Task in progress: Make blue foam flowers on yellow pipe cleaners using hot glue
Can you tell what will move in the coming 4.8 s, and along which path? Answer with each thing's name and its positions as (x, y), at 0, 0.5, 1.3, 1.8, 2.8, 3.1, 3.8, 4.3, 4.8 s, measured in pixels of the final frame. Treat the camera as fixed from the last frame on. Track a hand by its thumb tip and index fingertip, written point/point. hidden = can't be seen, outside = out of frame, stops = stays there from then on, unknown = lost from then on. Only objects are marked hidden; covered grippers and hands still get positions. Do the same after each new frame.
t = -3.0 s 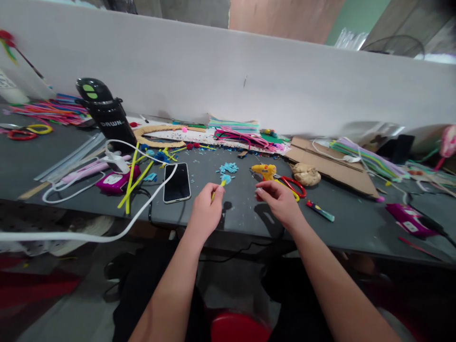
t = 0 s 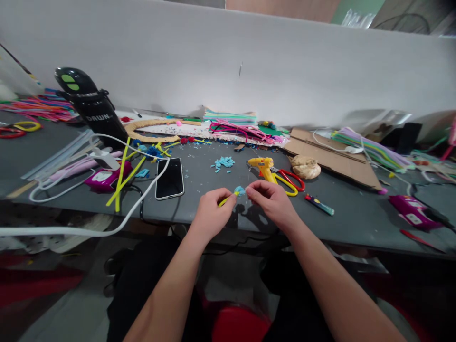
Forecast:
right hand: (246, 190)/(247, 194) (244, 190)/(245, 195) (246, 192)/(249, 200) (245, 193)/(252, 198) (245, 198)/(245, 197) (245, 198)/(246, 198) (248, 205)/(243, 194) stops

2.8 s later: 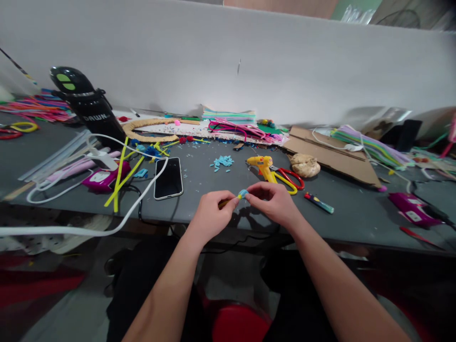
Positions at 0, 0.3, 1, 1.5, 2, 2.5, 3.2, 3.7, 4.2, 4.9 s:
blue flower on yellow pipe cleaner: (240, 196) (240, 196) (240, 197) (241, 197) (240, 197) (233, 188) (243, 189) (244, 194) stops
left hand: (238, 201)/(238, 209) (239, 200)/(238, 209) (239, 200)/(237, 209) (239, 199)/(237, 209) (239, 196)/(236, 209) (232, 193)/(231, 201) (239, 193)/(243, 195) (244, 198)/(246, 198) (239, 198)/(243, 199) (239, 197)/(244, 198)
right hand: (244, 197)/(244, 196) (244, 197)/(245, 197) (247, 204)/(242, 194) (246, 205)/(242, 196) (245, 203)/(243, 195) (263, 186)/(270, 198) (250, 208)/(246, 186) (250, 210)/(247, 188) (252, 205)/(247, 187) (250, 198)/(246, 191)

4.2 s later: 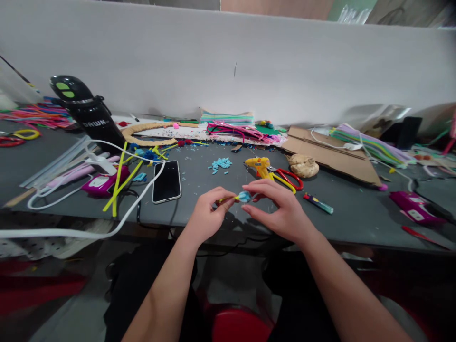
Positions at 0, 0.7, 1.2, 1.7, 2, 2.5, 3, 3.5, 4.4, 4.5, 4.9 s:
blue flower on yellow pipe cleaner: (241, 198) (239, 196) (237, 193) (234, 196) (235, 198) (236, 197) (236, 197) (234, 197) (237, 193) (227, 187) (218, 192)
left hand: (236, 201)/(240, 201) (235, 199)/(240, 200) (232, 197)/(235, 197) (231, 196)/(229, 206) (232, 196)/(230, 206) (233, 197)/(232, 206) (232, 197)/(231, 206) (231, 194)/(232, 199) (230, 192)/(230, 200) (223, 190)/(223, 199) (212, 193)/(213, 201)
right hand: (248, 207)/(242, 190) (246, 200)/(241, 194) (246, 195)/(241, 186) (239, 196)/(238, 194) (238, 197)/(237, 193) (237, 199)/(236, 195) (243, 194)/(239, 193) (249, 191)/(249, 200) (259, 184)/(264, 194) (261, 183)/(270, 200) (236, 180)/(233, 176)

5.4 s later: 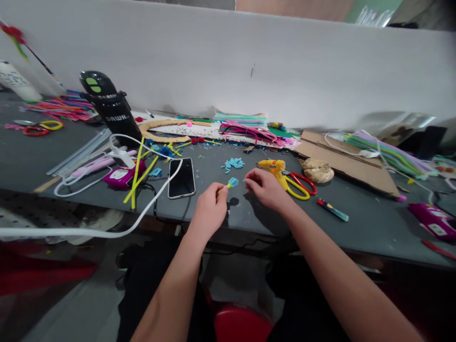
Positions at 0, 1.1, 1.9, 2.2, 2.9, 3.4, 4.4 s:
yellow hot glue gun: (274, 168) (274, 168) (275, 171) (271, 194) (265, 195) stops
blue flower on yellow pipe cleaner: (230, 184) (248, 188) (232, 193) stops
left hand: (227, 189)/(228, 194) (250, 195)/(247, 204) (228, 198)/(227, 202) (227, 196)/(225, 204) stops
right hand: (247, 179)/(244, 181) (251, 199)/(253, 202) (267, 186)/(265, 183) (261, 206)/(262, 209) (258, 206)/(259, 209) stops

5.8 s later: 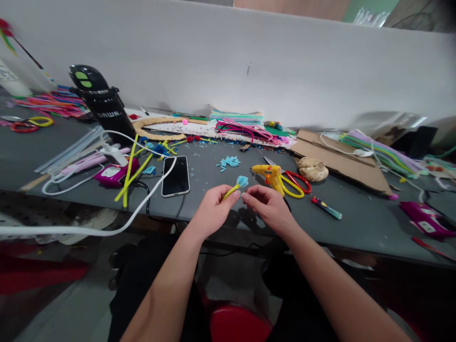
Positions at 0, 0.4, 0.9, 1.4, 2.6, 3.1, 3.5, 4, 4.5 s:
blue flower on yellow pipe cleaner: (237, 186) (239, 187) (241, 190) (242, 190) (244, 192) (244, 193) (243, 188) (248, 192) (249, 192)
right hand: (242, 197)/(244, 199) (251, 191)/(252, 194) (249, 191)/(248, 195) (251, 191)/(251, 194) (250, 196)/(249, 189) (250, 196)/(251, 191) (260, 194)/(257, 183) (256, 204)/(256, 182) (258, 200)/(255, 188)

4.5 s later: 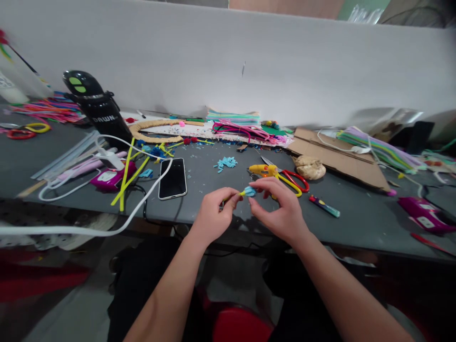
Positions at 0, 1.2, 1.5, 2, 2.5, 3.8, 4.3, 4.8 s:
yellow hot glue gun: (266, 171) (266, 171) (266, 171) (266, 171) (266, 171) (265, 172) (261, 191) (259, 194)
blue flower on yellow pipe cleaner: (244, 193) (242, 195) (240, 194) (236, 192) (237, 194) (224, 192) (215, 190) (216, 190)
left hand: (240, 196)/(243, 203) (241, 199)/(240, 202) (242, 198)/(241, 196) (236, 193)/(238, 195) (238, 195)/(240, 195) (228, 193)/(230, 192) (218, 190)/(217, 187) (218, 189)/(218, 186)
right hand: (253, 200)/(250, 188) (247, 197)/(246, 193) (248, 195)/(245, 192) (247, 196)/(242, 194) (248, 196)/(244, 192) (258, 180)/(265, 182) (250, 201)/(254, 204) (248, 204)/(253, 209)

